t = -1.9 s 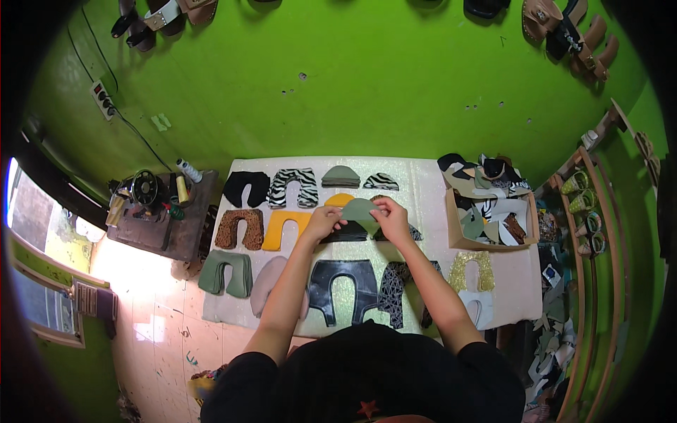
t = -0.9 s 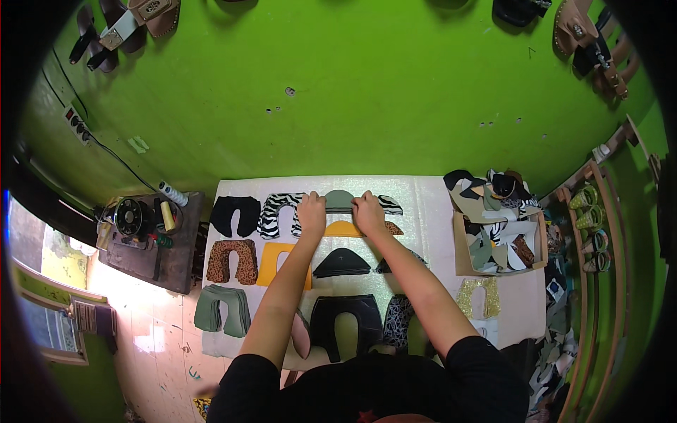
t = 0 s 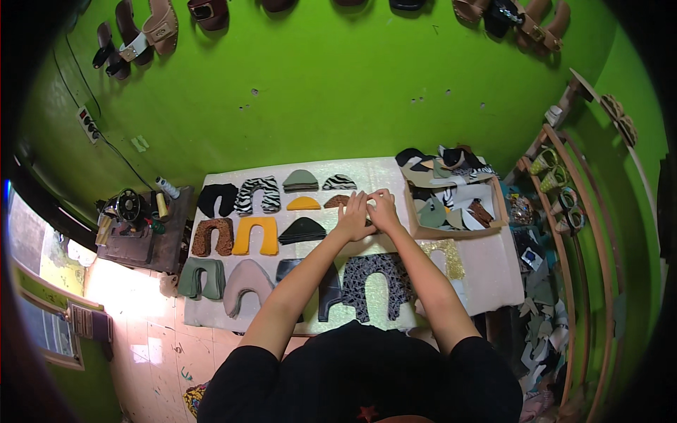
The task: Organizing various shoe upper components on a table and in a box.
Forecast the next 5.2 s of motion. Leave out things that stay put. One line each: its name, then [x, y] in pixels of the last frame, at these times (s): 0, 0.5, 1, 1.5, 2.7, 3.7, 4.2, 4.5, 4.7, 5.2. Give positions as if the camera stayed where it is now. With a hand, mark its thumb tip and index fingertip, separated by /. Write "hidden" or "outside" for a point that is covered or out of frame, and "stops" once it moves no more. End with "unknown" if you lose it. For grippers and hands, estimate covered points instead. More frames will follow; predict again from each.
bunch of green half-moon upper pieces: hidden hidden hidden hidden [419, 202] [418, 215] [412, 218] stops
left hand: [374, 228]/[366, 195] [430, 222]/[422, 196] [419, 216]/[411, 194] [419, 219]/[411, 198] [415, 210]/[409, 188] [416, 219]/[415, 196] [407, 210]/[408, 195] [402, 205]/[410, 197] [402, 207]/[414, 199] [400, 209]/[414, 202]
right hand: [368, 206]/[368, 198] [436, 200]/[437, 194] [438, 182]/[441, 172] [442, 170]/[441, 169] [441, 202]/[437, 199] [428, 206]/[429, 199] [420, 216]/[425, 207] [417, 216]/[424, 211] [422, 214]/[428, 211] [426, 217]/[431, 211]

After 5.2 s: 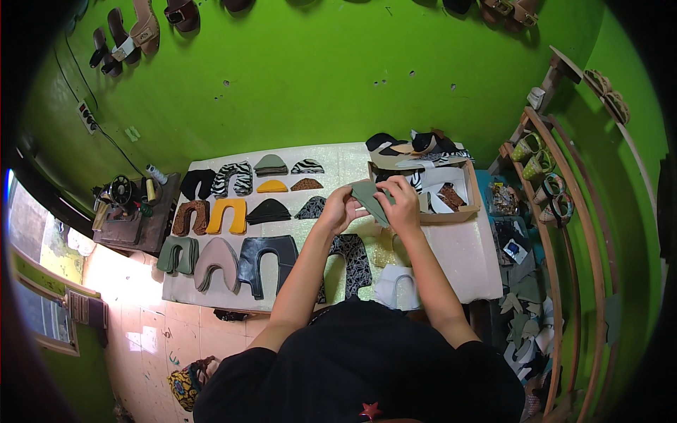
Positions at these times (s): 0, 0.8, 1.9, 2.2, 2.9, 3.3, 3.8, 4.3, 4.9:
bunch of green half-moon upper pieces: [369, 199] [374, 198] [372, 203] [372, 205] [369, 203] [370, 195] [366, 202] [320, 209] [274, 207]
left hand: [351, 186]/[369, 181] [348, 184]/[366, 179] [367, 200]/[371, 180] [366, 198]/[371, 180] [367, 204]/[365, 181] [356, 199]/[355, 179] [361, 202]/[362, 182] [316, 210]/[319, 189] [273, 207]/[281, 197]
right hand: [378, 194]/[382, 188] [394, 180]/[396, 173] [374, 191]/[376, 186] [374, 192]/[376, 187] [373, 194]/[381, 189] [382, 183]/[387, 184] [370, 197]/[375, 196] [327, 203]/[336, 199] [282, 205]/[293, 195]

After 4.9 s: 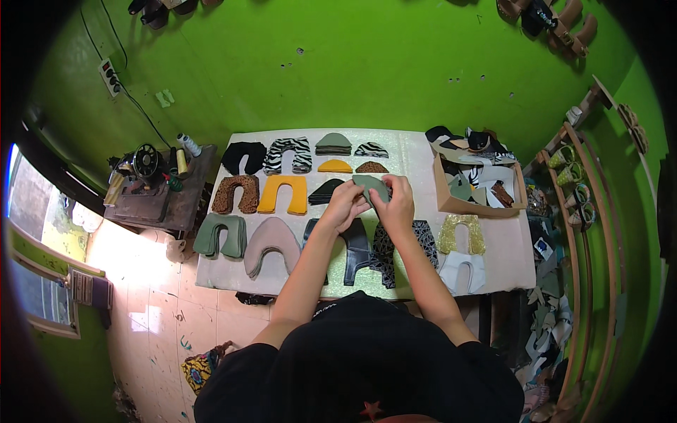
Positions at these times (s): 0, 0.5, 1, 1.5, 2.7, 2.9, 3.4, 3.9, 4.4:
bunch of green half-moon upper pieces: [371, 187] [353, 178] [339, 140] stops
left hand: [362, 187]/[370, 178] [343, 177]/[349, 174] [326, 146]/[326, 140] [324, 148]/[324, 145] [350, 174]/[352, 165] [395, 189]/[399, 185] [456, 206]/[462, 197] [461, 212]/[463, 207] [458, 213]/[462, 205]
right hand: [375, 187]/[388, 178] [363, 185]/[366, 185] [353, 144]/[359, 145] [347, 147]/[351, 146] [367, 178]/[369, 170] [416, 180]/[417, 176] [480, 206]/[481, 207] [478, 179]/[476, 181] [467, 195]/[469, 194]

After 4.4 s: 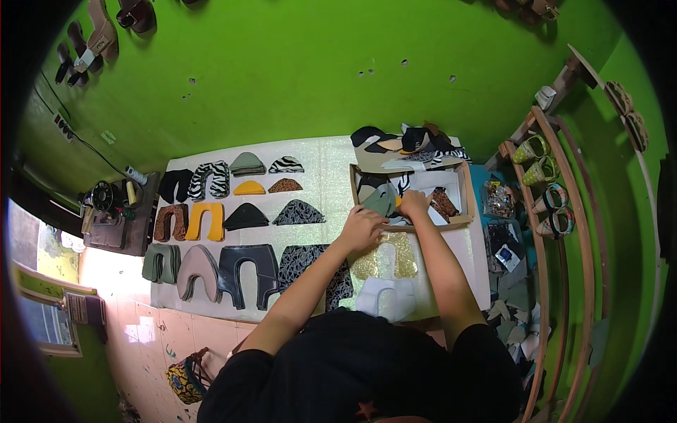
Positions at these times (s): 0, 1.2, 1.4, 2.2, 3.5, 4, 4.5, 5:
yellow half-moon upper piece: [399, 201] [389, 179] [380, 166] [380, 170] [324, 219] [292, 218] [269, 215] hidden
yellow half-moon upper piece: hidden hidden hidden [403, 135] [318, 227] [276, 226] [252, 218] [239, 190]
left hand: [380, 232]/[386, 222] [383, 178]/[383, 176] [372, 169]/[373, 167] [368, 170]/[372, 170] [312, 213]/[329, 207] [286, 220]/[300, 208] [260, 217]/[269, 207] [245, 196]/[247, 193]
right hand: [402, 204]/[406, 202] [397, 167]/[399, 167] [392, 150]/[394, 146] [407, 132]/[405, 134] [340, 214]/[342, 207] [301, 213]/[304, 207] [286, 213]/[288, 212] [264, 191]/[270, 189]

